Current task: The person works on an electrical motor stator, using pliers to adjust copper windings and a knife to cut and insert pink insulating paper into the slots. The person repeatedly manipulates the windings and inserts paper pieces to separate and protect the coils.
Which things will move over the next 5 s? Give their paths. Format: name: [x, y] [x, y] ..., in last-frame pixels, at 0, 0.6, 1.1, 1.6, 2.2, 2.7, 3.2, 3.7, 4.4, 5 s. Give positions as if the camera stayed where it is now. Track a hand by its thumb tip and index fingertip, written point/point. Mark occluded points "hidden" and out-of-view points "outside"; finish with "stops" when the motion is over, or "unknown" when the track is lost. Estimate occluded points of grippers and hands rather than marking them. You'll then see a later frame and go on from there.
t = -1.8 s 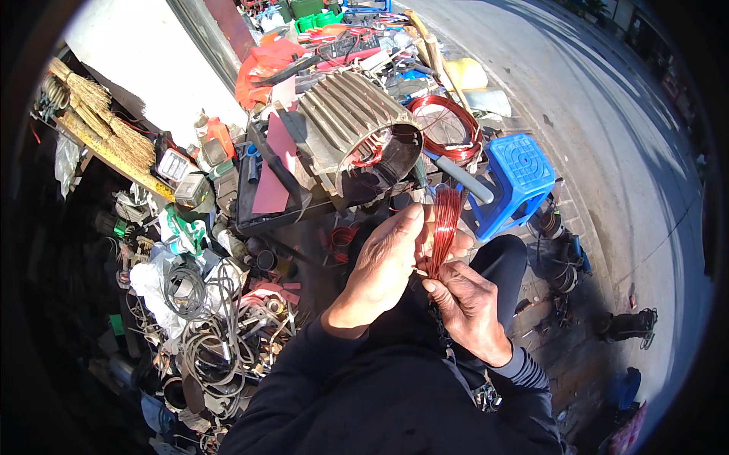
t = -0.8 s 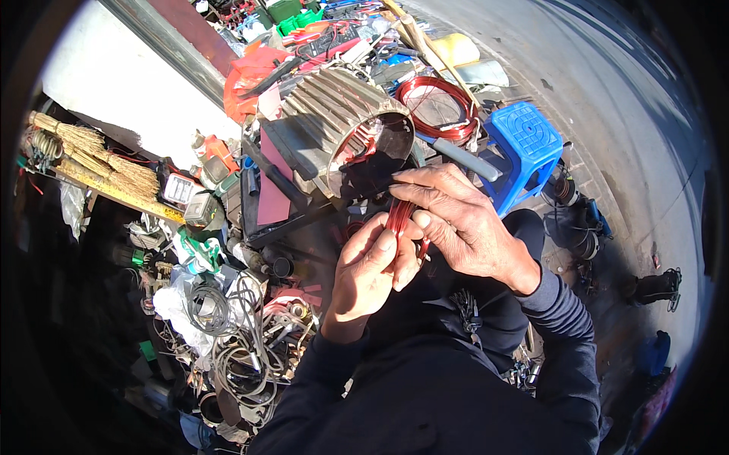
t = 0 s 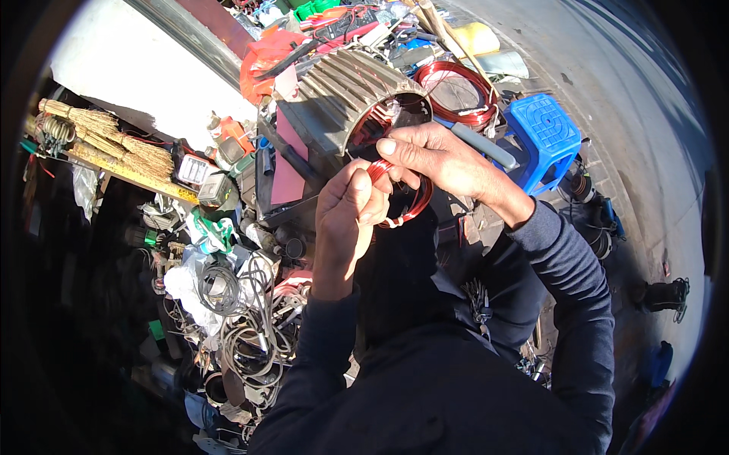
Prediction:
small copper wire coil with white tie: [404, 196] [415, 184] [430, 210] [425, 187] [422, 166] [415, 167] [412, 171] [406, 181] [422, 189] [415, 160]
left hand: [354, 170]/[382, 187] [371, 160]/[392, 164] [369, 145]/[404, 145] [381, 145]/[404, 149] [386, 148]/[411, 161] [371, 145]/[392, 155] [371, 147]/[387, 169] [357, 157]/[380, 176] [371, 159]/[397, 158] [371, 149]/[391, 140]
right hand: [380, 147]/[395, 179] [390, 132]/[399, 162] [374, 126]/[392, 140] [385, 124]/[395, 150] [431, 216]/[432, 203] [465, 213]/[472, 191] [400, 204]/[391, 207] [417, 183]/[419, 157] [400, 138]/[401, 150] [407, 125]/[403, 138]

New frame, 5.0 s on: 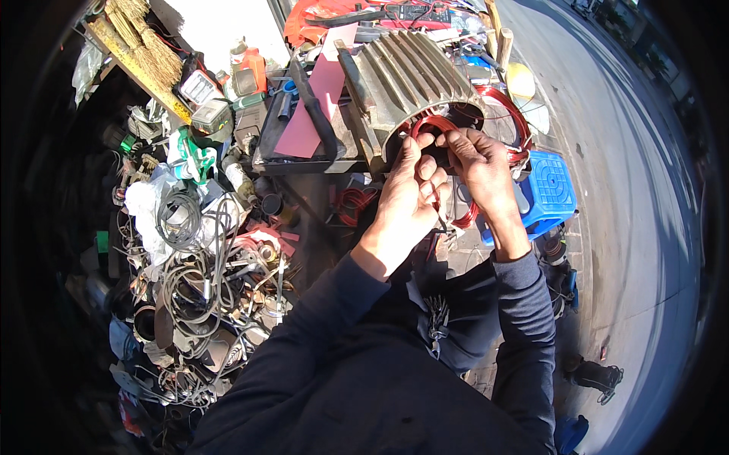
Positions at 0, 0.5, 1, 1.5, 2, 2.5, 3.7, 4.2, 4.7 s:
small copper wire coil with white tie: [442, 168] [437, 162] [439, 160] [440, 157] [437, 156] [436, 155] [440, 153] [440, 148] [440, 146]
grey-handled knife: [519, 197] [519, 197] [519, 197] [502, 173] [539, 151] [530, 218] [478, 168] [475, 158] [526, 194]
left hand: [406, 139]/[428, 139] [422, 154]/[427, 140] [413, 144]/[427, 147] [406, 144]/[421, 153] [406, 145]/[419, 153] [407, 144]/[418, 153] [413, 140]/[427, 150] [410, 140]/[420, 143] [411, 144]/[413, 144]
right hand: [450, 133]/[438, 142] [439, 115]/[427, 126] [435, 112]/[425, 122] [509, 192]/[521, 176] [550, 148]/[554, 148] [571, 230]/[559, 221] [503, 179]/[496, 167] [507, 169]/[497, 156] [566, 225]/[557, 207]

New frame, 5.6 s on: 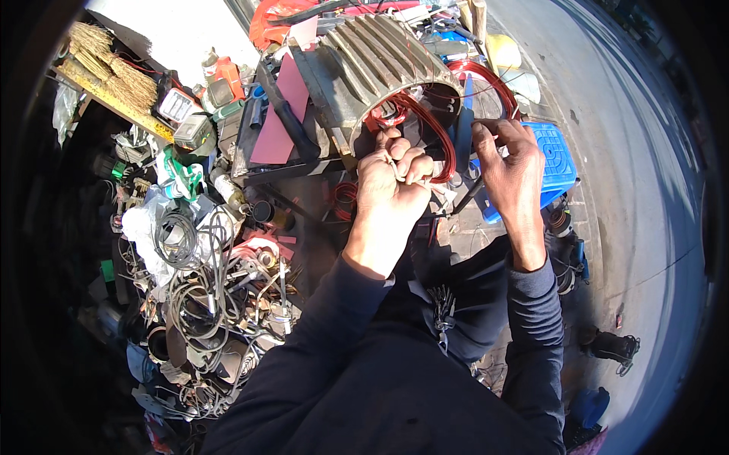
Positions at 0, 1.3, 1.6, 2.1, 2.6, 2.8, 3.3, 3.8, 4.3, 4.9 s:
small copper wire coil with white tie: [419, 134] [418, 134] [412, 137] [402, 138] [400, 148] [392, 144] [379, 131] [387, 115] [383, 104] [383, 100]
grey-handled knife: [466, 119] [495, 123] stops
left hand: [389, 134]/[385, 133] [391, 134]/[389, 137] [391, 137]/[390, 140] [372, 129]/[392, 141] [379, 137]/[390, 140] [376, 166]/[391, 151] [384, 170]/[387, 163] [371, 151]/[369, 146] [371, 142]/[366, 123] [381, 153]/[377, 127]
right hand: [480, 135]/[482, 126] [444, 115]/[443, 116] [418, 108]/[403, 119] [401, 98]/[390, 104] [376, 122]/[391, 122] [376, 111]/[388, 108] [377, 111]/[392, 109] [399, 129]/[387, 134] [383, 108]/[381, 107] [379, 113]/[375, 105]

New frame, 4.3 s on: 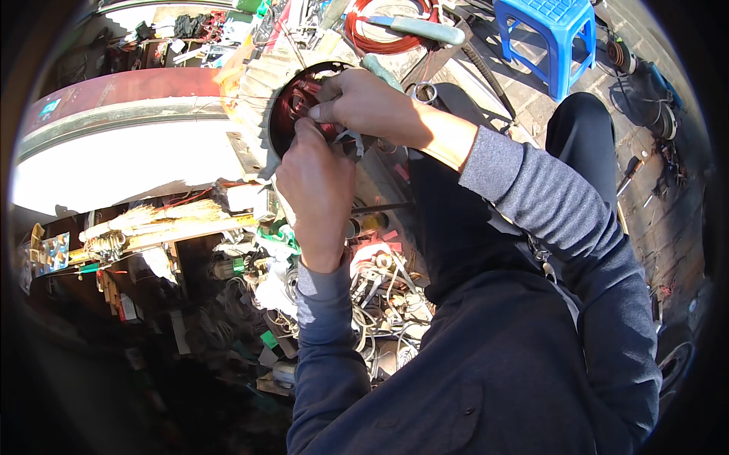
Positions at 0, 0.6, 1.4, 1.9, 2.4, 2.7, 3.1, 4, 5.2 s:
small copper wire coil with white tie: [313, 111] [310, 109] [319, 127] [350, 119] [369, 116] [379, 115] [364, 109] [336, 107] [370, 114]
left hand: [334, 143]/[316, 135] [341, 148]/[323, 132] [262, 115]/[274, 108] [270, 107]/[285, 99] [282, 89]/[298, 80] [294, 81]/[309, 79] [273, 83]/[288, 80] [275, 88]/[292, 85] [284, 89]/[299, 82]
right hand: [310, 118]/[320, 111] [317, 120]/[318, 113] [312, 126]/[320, 115] [341, 116]/[336, 114] [365, 124]/[350, 117] [370, 107]/[362, 103] [365, 104]/[368, 99] [329, 113]/[336, 98] [359, 127]/[333, 121]

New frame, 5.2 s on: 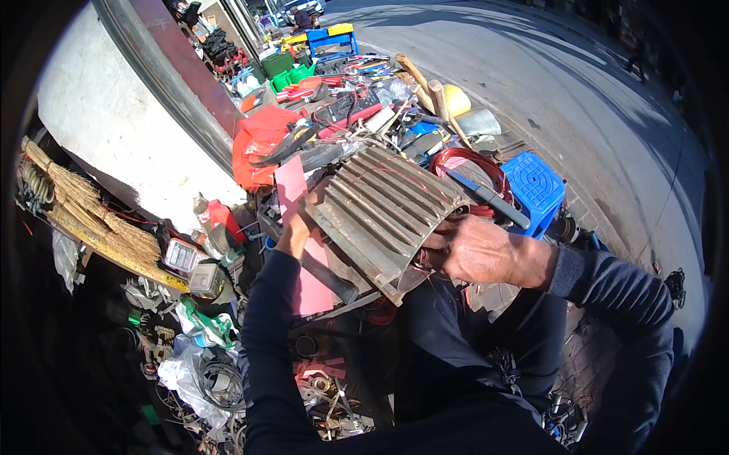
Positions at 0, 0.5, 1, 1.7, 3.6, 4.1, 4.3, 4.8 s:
small copper wire coil with white tie: [424, 253] [416, 250] [410, 232] [412, 232] [416, 249] stops
finned metal motor stator: [385, 216] [385, 216] [385, 216] [385, 216] [372, 234] [362, 238] stops
left hand: [320, 181]/[333, 182] [305, 177]/[318, 175] [288, 175]/[302, 171] [283, 177]/[296, 172] [250, 212]/[283, 199] [245, 224]/[274, 207] [242, 223]/[272, 207] [256, 225]/[292, 210]
right hand: [437, 264]/[413, 249] [435, 252]/[436, 248] [414, 236]/[422, 219] [414, 238]/[421, 220] [435, 216]/[430, 209] [424, 227]/[420, 213] [432, 238]/[429, 218] [441, 290]/[431, 272]

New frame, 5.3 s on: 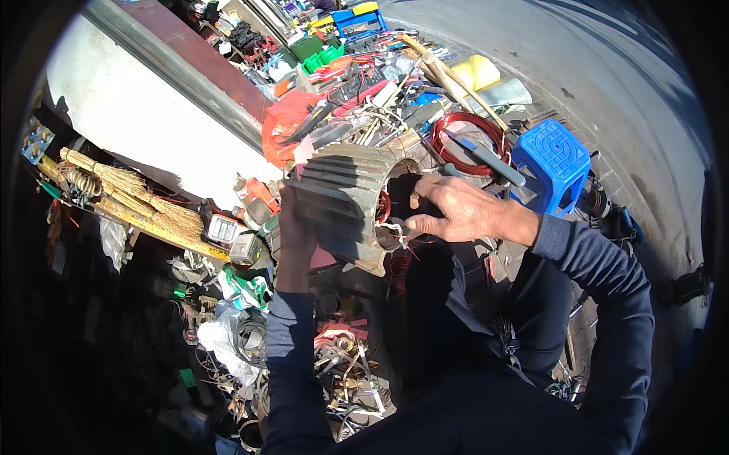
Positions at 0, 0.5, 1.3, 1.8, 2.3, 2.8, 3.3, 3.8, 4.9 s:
finned metal motor stator: [353, 202] [366, 193] [365, 185] [364, 192] [371, 189] [364, 184] [361, 185] [359, 185] [349, 189]
grey-handled knife: [489, 159] [489, 159] [489, 159] [489, 159] [489, 159] [489, 159] [490, 159] [481, 133] [431, 194]
left hand: [277, 184]/[310, 174] [292, 147]/[325, 149] [325, 112]/[312, 102] [317, 119]/[315, 115] [304, 119]/[313, 124] [303, 120]/[311, 124] [299, 143]/[304, 144] [295, 152]/[298, 150] [296, 159]/[302, 158]
right hand: [416, 225]/[424, 206] [419, 155]/[414, 145] [430, 170]/[427, 156] [428, 177]/[429, 165] [419, 186]/[422, 186] [477, 206]/[478, 199] [516, 190]/[508, 166] [490, 85]/[496, 76] [419, 206]/[410, 181]

